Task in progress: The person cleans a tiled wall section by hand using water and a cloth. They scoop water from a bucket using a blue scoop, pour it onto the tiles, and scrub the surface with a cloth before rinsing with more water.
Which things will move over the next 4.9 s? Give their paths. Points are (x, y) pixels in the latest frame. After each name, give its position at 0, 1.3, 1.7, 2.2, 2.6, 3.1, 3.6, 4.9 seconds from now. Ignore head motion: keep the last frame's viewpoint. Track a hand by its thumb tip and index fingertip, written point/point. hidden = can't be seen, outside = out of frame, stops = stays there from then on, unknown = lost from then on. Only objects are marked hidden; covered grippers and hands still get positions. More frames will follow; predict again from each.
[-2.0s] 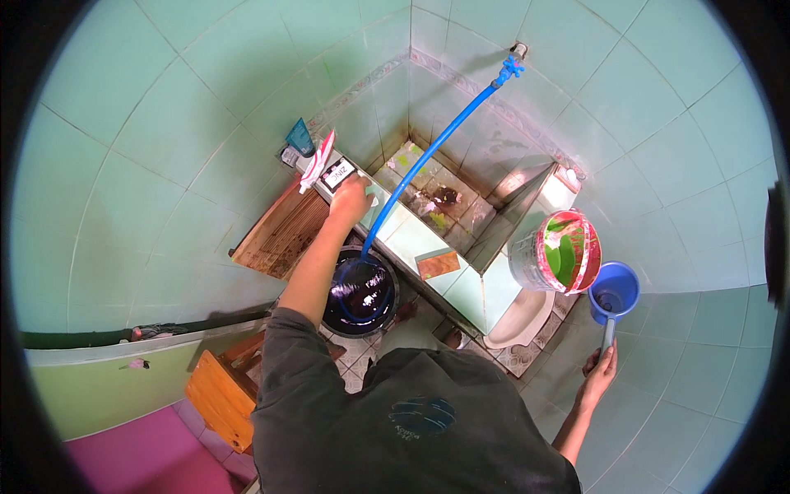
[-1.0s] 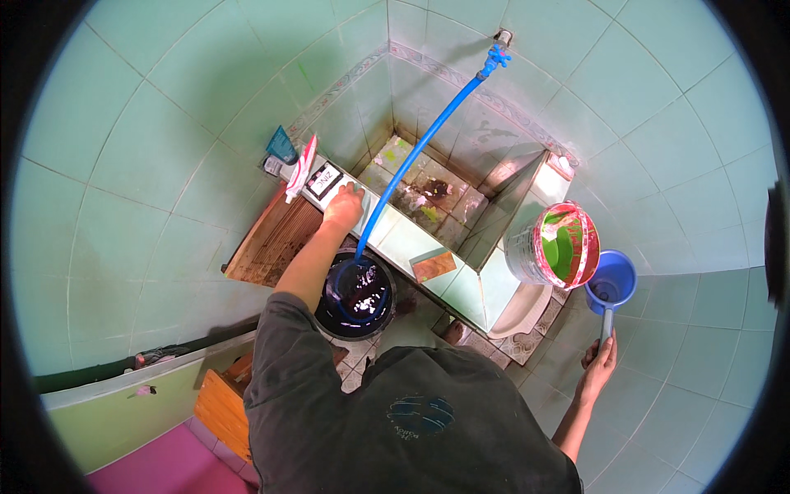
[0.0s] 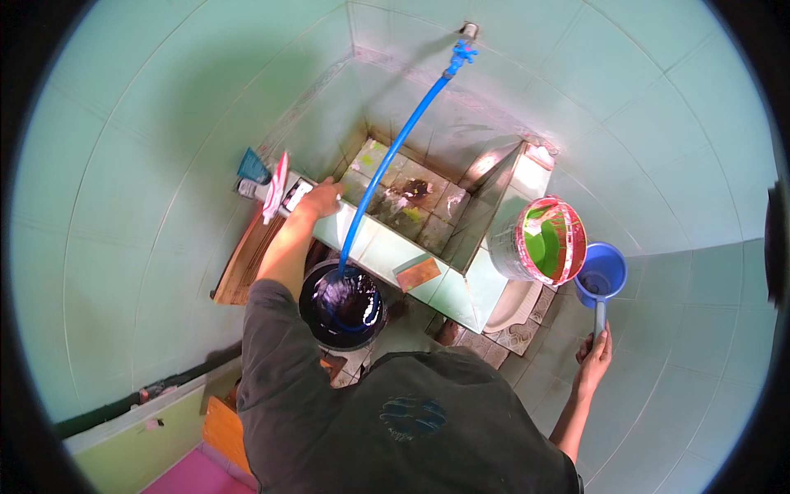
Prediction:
blue plastic water scoop: (600, 275) (608, 298) (604, 314) (600, 308) (600, 306) (597, 304) (600, 300) (578, 300)
wooden scrub brush: (417, 273) (417, 273) (417, 273) (417, 273) (417, 273) (417, 273) (417, 273) (390, 239)
small pale soap piece: (338, 191) (510, 142) (516, 143) (513, 141) (515, 147) (515, 145) hidden hidden
left hand: (333, 206)/(339, 194) (506, 154)/(506, 155) (516, 145)/(516, 146) (511, 137)/(508, 144) (513, 139)/(507, 144) (512, 139)/(509, 148) (508, 144)/(500, 154) (400, 253)/(397, 240)
right hand: (604, 330)/(603, 320) (608, 348)/(603, 341) (603, 362)/(598, 356) (600, 358)/(595, 352) (600, 355)/(596, 349) (600, 353)/(595, 347) (603, 349)/(598, 342) (589, 344)/(580, 346)

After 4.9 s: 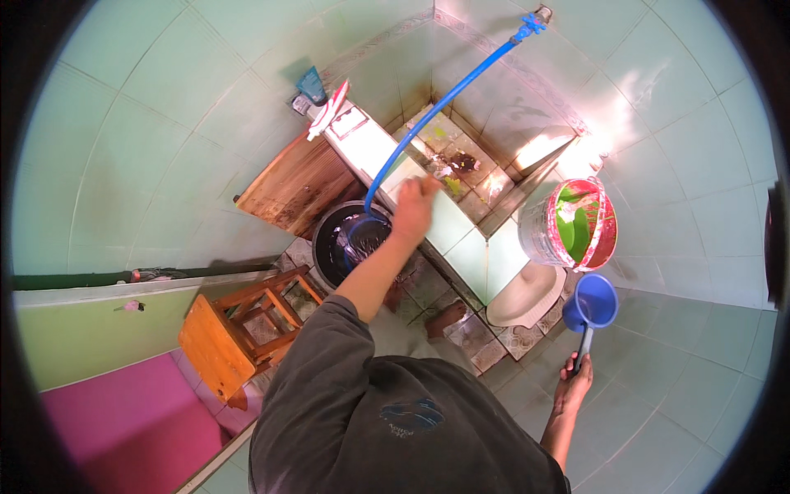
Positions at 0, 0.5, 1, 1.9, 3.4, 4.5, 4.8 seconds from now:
blue plastic water scoop: (591, 305) (481, 335) (369, 249) (360, 257) (422, 183) stops
wooden scrub brush: (427, 186) (342, 179) (283, 257) (330, 198) (396, 153) (398, 166) (375, 158)
left hand: (433, 200)/(434, 187) (340, 198)/(341, 175) (284, 260)/(272, 242) (327, 210)/(315, 186) (385, 155)/(389, 150) (395, 175)/(401, 163) (377, 154)/(377, 143)
right hand: (590, 355)/(581, 354) (489, 371)/(486, 377) (373, 278)/(375, 263) (392, 296)/(394, 283) (452, 215)/(461, 206) (439, 209)/(455, 201) (440, 212)/(460, 206)

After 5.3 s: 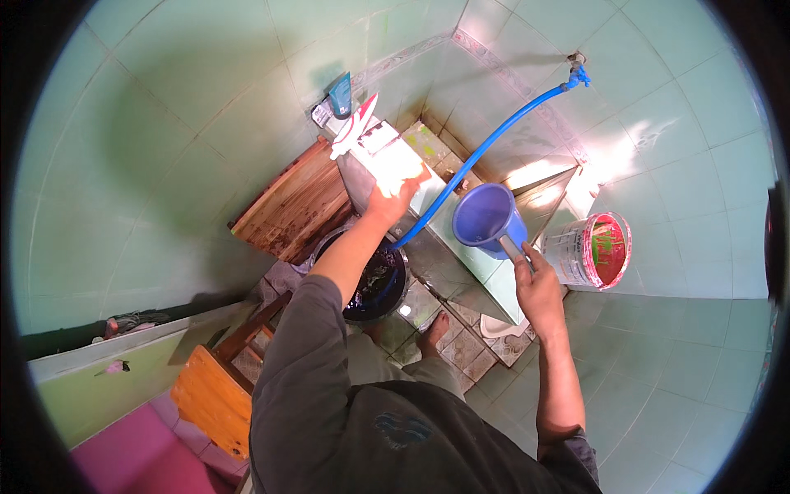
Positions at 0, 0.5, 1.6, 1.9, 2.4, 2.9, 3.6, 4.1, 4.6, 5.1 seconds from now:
blue plastic water scoop: (489, 221) (485, 223) (503, 233) (496, 237) (496, 231) (489, 228) (493, 229) (491, 208) (498, 221) (502, 201)
wooden scrub brush: (417, 178) (410, 175) (410, 175) (410, 175) (410, 175) (410, 175) (407, 175) (366, 164) (362, 163) (387, 171)
black and white ZINC bottle: (378, 137) (374, 139) (350, 115) (348, 119) (352, 121) (351, 114) (343, 121) stops
left hand: (410, 180)/(415, 175) (387, 150)/(384, 143) (346, 122)/(336, 124) (336, 133)/(333, 118) (350, 138)/(343, 124) (346, 129)/(341, 118) (410, 184)/(414, 168) (385, 157)/(381, 145) (389, 147)/(385, 137) (400, 177)/(397, 165)
right hand: (521, 260)/(526, 249) (521, 261)/(525, 249) (532, 276)/(535, 263) (530, 280)/(532, 270) (534, 278)/(534, 267) (531, 276)/(531, 263) (523, 274)/(530, 260) (514, 254)/(523, 238) (533, 271)/(539, 255) (513, 261)/(526, 240)

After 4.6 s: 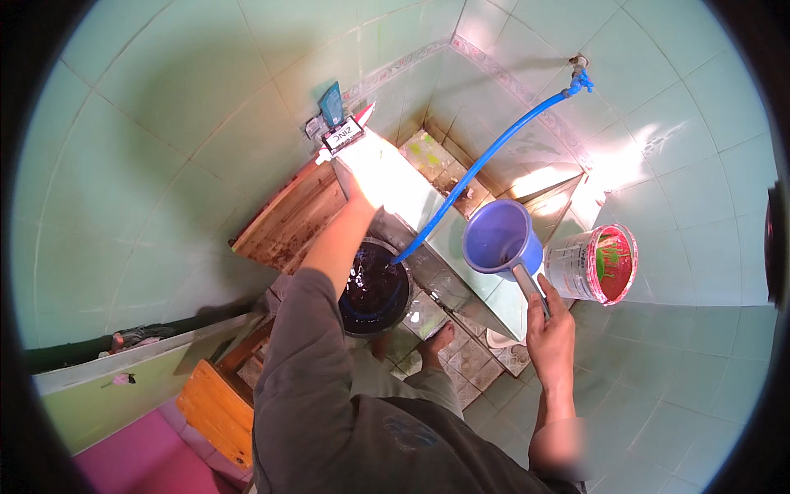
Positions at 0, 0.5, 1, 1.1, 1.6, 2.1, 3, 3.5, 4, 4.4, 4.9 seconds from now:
blue plastic water scoop: (502, 242) (506, 222) (468, 160) (472, 152) (507, 177) (396, 303) (352, 286) (401, 307) (547, 225) (565, 158) (586, 144)
wooden scrub brush: (368, 177) (393, 184) (390, 155) (393, 156) (385, 172) (377, 167) (386, 163) (384, 162) stops
left hand: (394, 160)/(390, 150) (405, 191)/(403, 179) (401, 157)/(403, 147) (400, 160)/(401, 150) (398, 177)/(392, 159) (385, 171)/(381, 164) (383, 175)/(391, 151) (380, 174)/(388, 153) (388, 167)/(383, 149) (395, 160)/(385, 152) (384, 168)/(384, 148)
right hand: (537, 296)/(544, 278) (516, 286)/(531, 264) (470, 227)/(483, 198) (475, 218)/(486, 192) (532, 273)/(544, 242) (424, 349)/(424, 326) (371, 303)/(369, 298) (453, 352)/(436, 344) (578, 253)/(578, 271) (546, 165)/(559, 166) (572, 176)/(590, 170)

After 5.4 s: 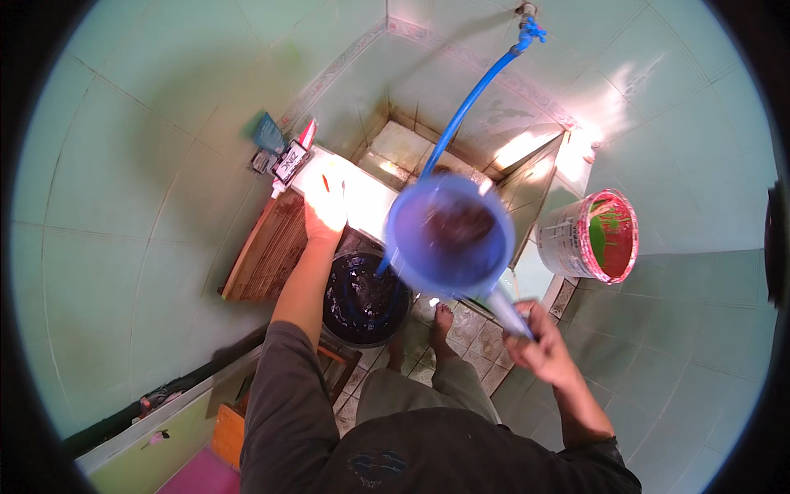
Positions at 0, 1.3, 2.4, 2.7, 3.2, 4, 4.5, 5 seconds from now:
blue plastic water scoop: (451, 238) (352, 321) (507, 216) (523, 192) (552, 114) (422, 292) (364, 320) hidden
wooden scrub brush: (330, 182) (312, 184) (329, 179) (332, 182) (340, 171) (338, 167) (335, 165) (331, 168)
left hand: (341, 181)/(333, 167) (309, 194)/(301, 181) (338, 188)/(329, 173) (341, 191)/(334, 176) (345, 174)/(332, 155) (354, 177)/(336, 158) (347, 177)/(332, 157) (342, 181)/(330, 159)
right hand: (513, 336)/(503, 314) (374, 329)/(372, 318) (569, 287)/(561, 263) (565, 221)/(565, 202) (547, 180)/(561, 153) (469, 367)/(473, 344) (384, 339)/(383, 325) (375, 319)/(378, 307)

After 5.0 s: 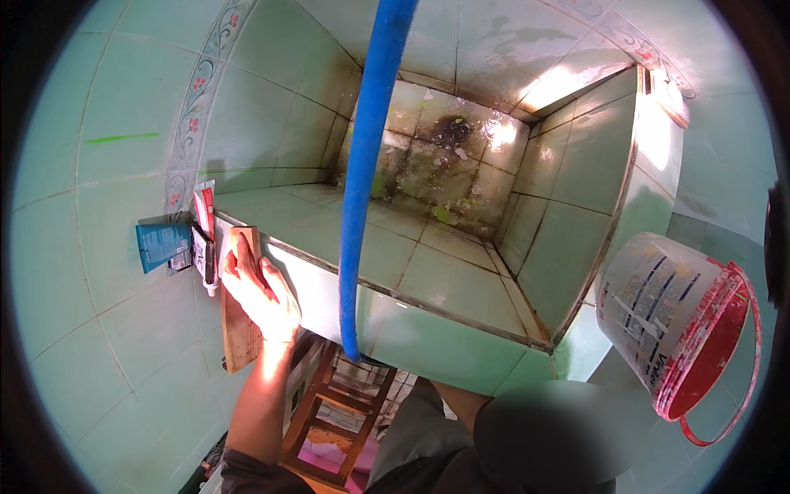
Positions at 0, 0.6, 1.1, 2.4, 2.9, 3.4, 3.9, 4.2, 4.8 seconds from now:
blue plastic water scoop: hidden hidden (367, 370) (347, 441) (432, 465) (549, 447) (595, 449) (603, 441) (578, 455)
wooden scrub brush: (243, 251) (241, 247) (251, 238) (276, 239) (287, 255) (422, 382) (563, 358) (534, 336) (457, 305)
left hand: (266, 261)/(239, 238) (259, 261)/(236, 235) (273, 250)/(242, 225) (284, 252)/(272, 223) (305, 273)/(285, 247) (424, 394)/(427, 383) (544, 369)/(571, 352) (518, 349)/(546, 333) (458, 321)/(464, 296)
right hand: (404, 332)/(405, 316) (403, 330)/(405, 313) (406, 403)/(398, 381) outside/(440, 459) outside/(511, 481) outside/(575, 465) outside/(604, 470) (590, 489)/(608, 465) outside/(594, 476)

